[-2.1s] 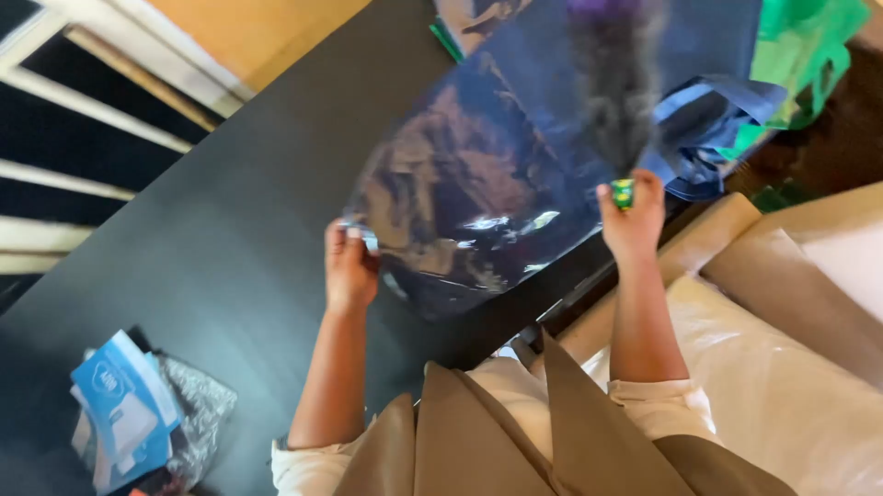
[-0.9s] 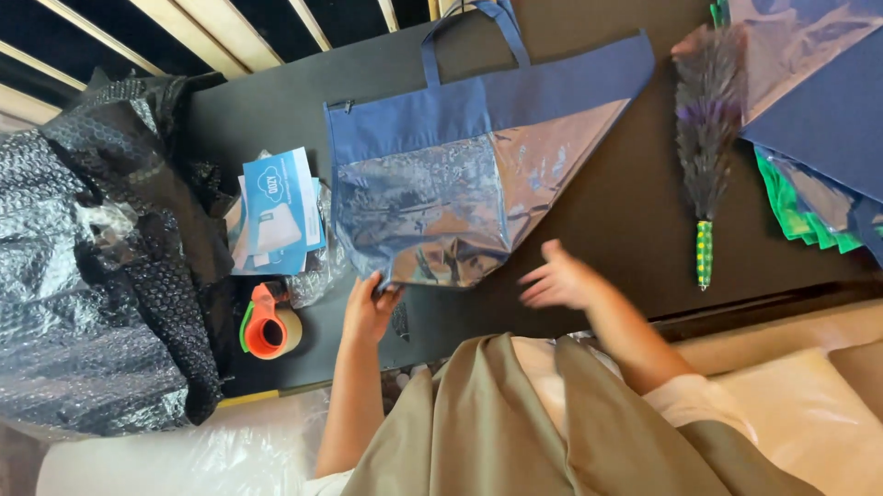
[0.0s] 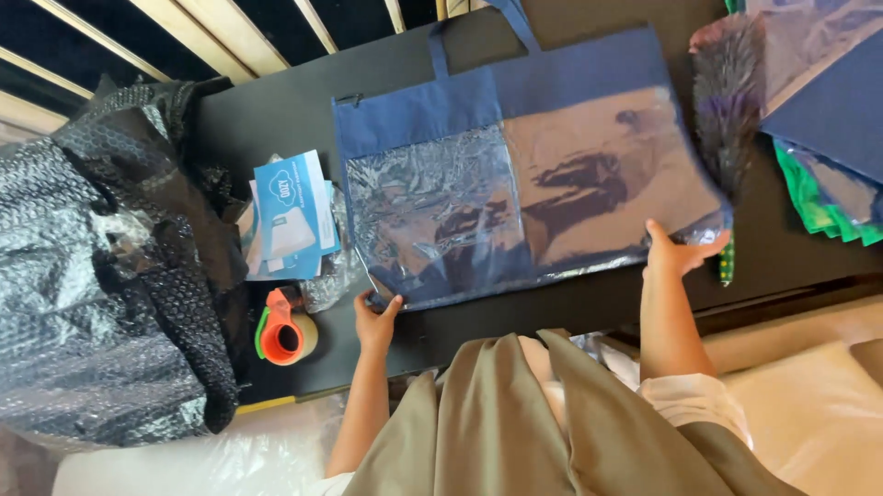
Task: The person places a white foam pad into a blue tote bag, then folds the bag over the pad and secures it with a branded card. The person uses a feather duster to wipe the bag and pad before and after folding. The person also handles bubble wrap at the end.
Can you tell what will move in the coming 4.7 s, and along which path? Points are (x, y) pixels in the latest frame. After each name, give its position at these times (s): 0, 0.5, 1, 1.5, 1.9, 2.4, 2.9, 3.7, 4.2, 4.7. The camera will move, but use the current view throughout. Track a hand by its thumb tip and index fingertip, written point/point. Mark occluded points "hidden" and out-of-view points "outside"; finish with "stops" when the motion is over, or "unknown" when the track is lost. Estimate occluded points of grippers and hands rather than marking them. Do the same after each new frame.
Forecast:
feather duster with green handle: (727, 131) (727, 131) (730, 115) (474, 261) (472, 134) (486, 121) (475, 126) (509, 190) (566, 135) (598, 134)
left hand: (398, 298)/(369, 292) (406, 305)/(386, 313) (405, 305)/(376, 302) (419, 310)/(379, 291) (420, 309)/(380, 291) (422, 308)/(383, 293) (440, 291)/(401, 275) stops
right hand: (643, 217)/(715, 223) (735, 223)/(770, 217) (758, 222)/(772, 232) (590, 251)/(576, 239) (550, 176)/(541, 166) (556, 166)/(548, 155) (557, 175)/(551, 164) (627, 211)/(615, 203) (657, 195)/(650, 191) (666, 201)/(659, 198)

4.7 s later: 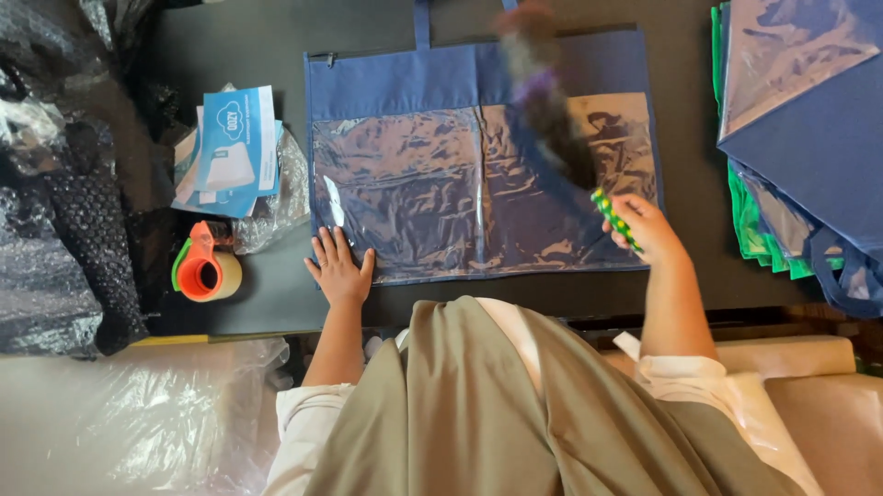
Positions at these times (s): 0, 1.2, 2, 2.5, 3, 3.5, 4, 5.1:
blue tote bag with clear window: (483, 161) (483, 161) (483, 161) (495, 169) (551, 105) (488, 163) stops
feather duster with green handle: (559, 124) (610, 137) (709, 144) (720, 149) (720, 149) (720, 149) (720, 149) (423, 234)
left hand: (372, 252)/(336, 229) (370, 249)/(336, 227) (370, 250)/(336, 228) (342, 242)/(327, 224) (286, 179)/(210, 86) (399, 248)/(366, 197) (399, 263)/(372, 227) (394, 264)/(359, 244)
right hand: (613, 205)/(609, 201) (664, 231)/(660, 229) (700, 244)/(723, 237) (686, 215)/(690, 198) (765, 106)/outside (592, 237)/(624, 159) (575, 228)/(596, 180) (525, 242)/(512, 223)

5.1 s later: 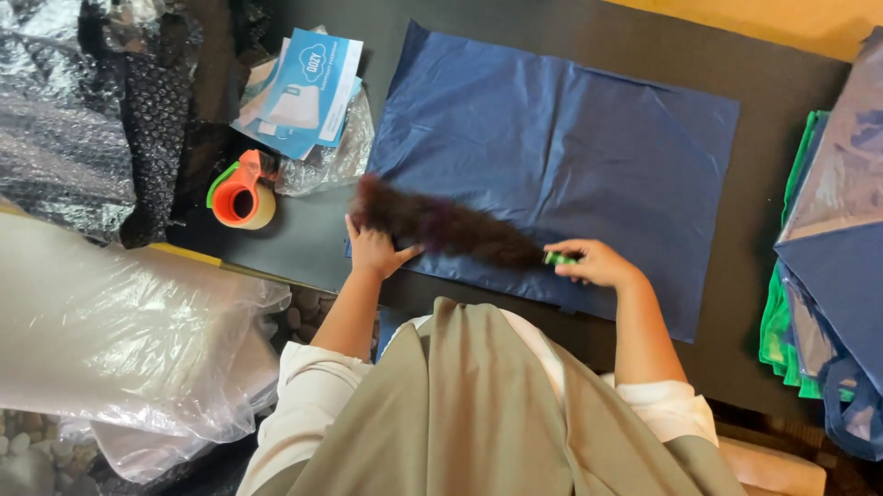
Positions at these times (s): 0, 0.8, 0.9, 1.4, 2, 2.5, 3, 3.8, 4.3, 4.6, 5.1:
feather duster with green handle: (462, 230) (508, 126) (511, 119) (544, 113) (630, 144) (637, 142) (604, 146) (690, 195) (757, 201) (604, 254) (778, 225)
left hand: (421, 250)/(392, 219) (421, 247)/(391, 200) (422, 247)/(390, 200) (423, 248)/(392, 201) (422, 248)/(389, 201) (421, 246)/(388, 200) (447, 236)/(432, 188) stops
right hand: (557, 269)/(548, 248) (566, 208)/(566, 197) (558, 207)/(559, 193) (586, 203)/(587, 192) (659, 241)/(658, 234) (655, 237)/(655, 227) (647, 237)/(644, 227) (707, 311)/(707, 304) (732, 305)/(733, 300) (676, 326)/(669, 319) (670, 297)/(706, 302)

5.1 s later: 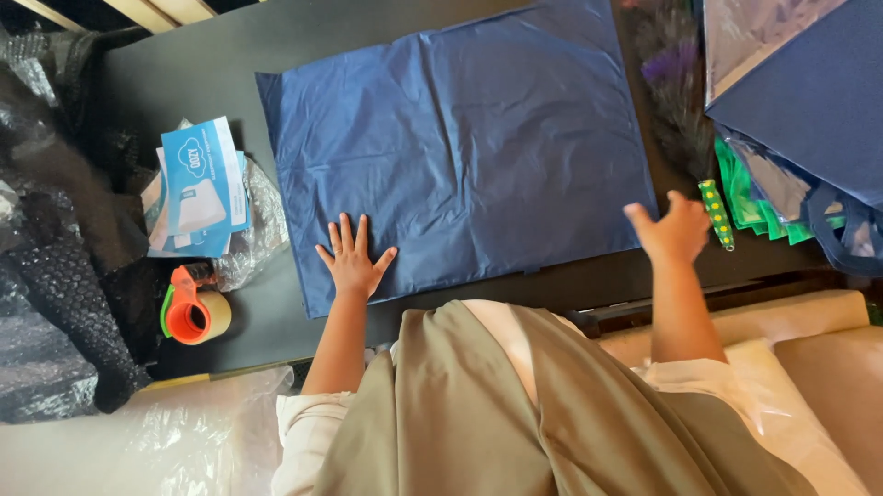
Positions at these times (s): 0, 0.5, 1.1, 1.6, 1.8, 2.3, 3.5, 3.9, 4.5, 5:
blue tote bag with clear window: (453, 158) (404, 172) (433, 94) (411, 117) (401, 124) (408, 132) (420, 138) (392, 131) (391, 131) (436, 121)
left hand: (396, 250)/(363, 218) (510, 219)/(460, 170) (345, 161)/(363, 109) (320, 253)/(313, 262) (338, 251)/(314, 265) (314, 256)/(276, 279) (485, 255)/(479, 251) (540, 264)/(542, 237) (529, 246)/(529, 246) (404, 240)/(413, 238)
right hand: (633, 209)/(670, 197) (457, 213)/(448, 164) (610, 95)/(630, 56) (490, 230)/(479, 225) (487, 272)/(486, 256) (593, 168)/(600, 143) (586, 223)/(592, 221) (544, 248)/(547, 246) (553, 246)/(552, 243) (626, 210)/(630, 209)

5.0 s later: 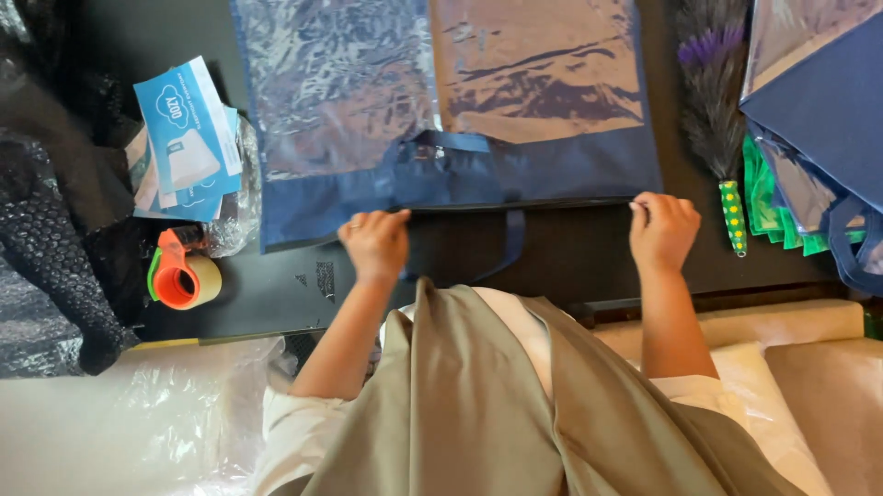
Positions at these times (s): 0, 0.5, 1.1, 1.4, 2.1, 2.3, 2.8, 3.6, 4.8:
blue tote bag with clear window: (441, 90) (464, 88) (467, 79) (466, 85) (449, 129) (457, 101) stops
white foam pad in plastic wrap: (762, 413) (762, 413) (762, 413) (762, 413) (762, 413) (762, 413) (762, 413) outside (441, 126)
left hand: (398, 219)/(407, 218) (301, 257)/(298, 257) (312, 252)/(303, 256) (312, 253)/(303, 257) (312, 255)/(300, 247) (334, 254)/(310, 237) (554, 353)/(561, 340) (717, 448)/(684, 409) (335, 233)/(282, 188)
right hand: (633, 205)/(637, 205) (645, 195)/(651, 190) (638, 198)/(655, 191) (637, 198)/(653, 191) (550, 297)/(579, 280) (531, 354)/(537, 343) outside outside (573, 212)/(605, 206)

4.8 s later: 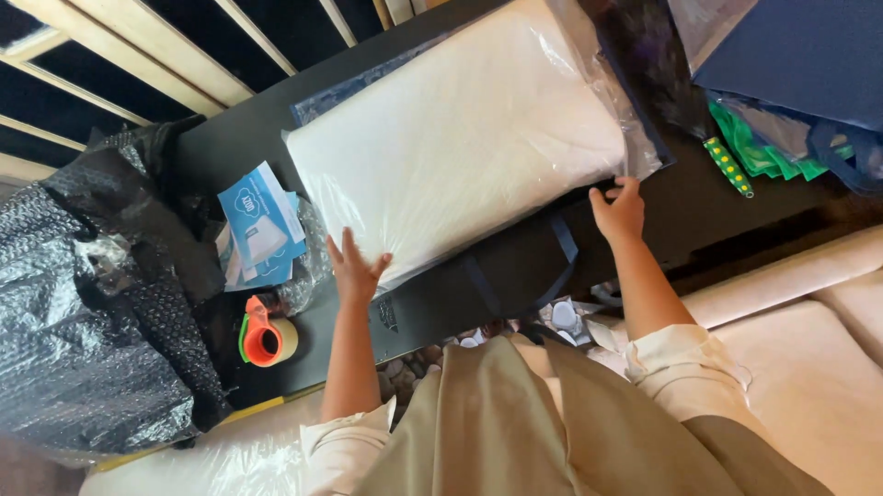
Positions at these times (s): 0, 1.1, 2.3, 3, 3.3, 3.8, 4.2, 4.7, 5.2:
feather duster with green handle: (672, 76) (662, 51) (388, 99) (419, 173) (464, 76) (480, 77) (466, 175) (510, 177) (548, 94)
left hand: (394, 255)/(345, 229) (374, 223)/(338, 215) (380, 231)/(346, 218) (379, 231)/(346, 219) (378, 232)/(345, 219) (378, 233)/(346, 220) (378, 232)/(345, 221) stops
right hand: (591, 192)/(617, 181) (695, 136)/(710, 129) (486, 133)/(474, 120) (529, 165)/(523, 159) (552, 122)/(548, 115) (578, 119)/(573, 113) (572, 161)/(565, 153) (625, 166)/(611, 160) (666, 149)/(653, 139)

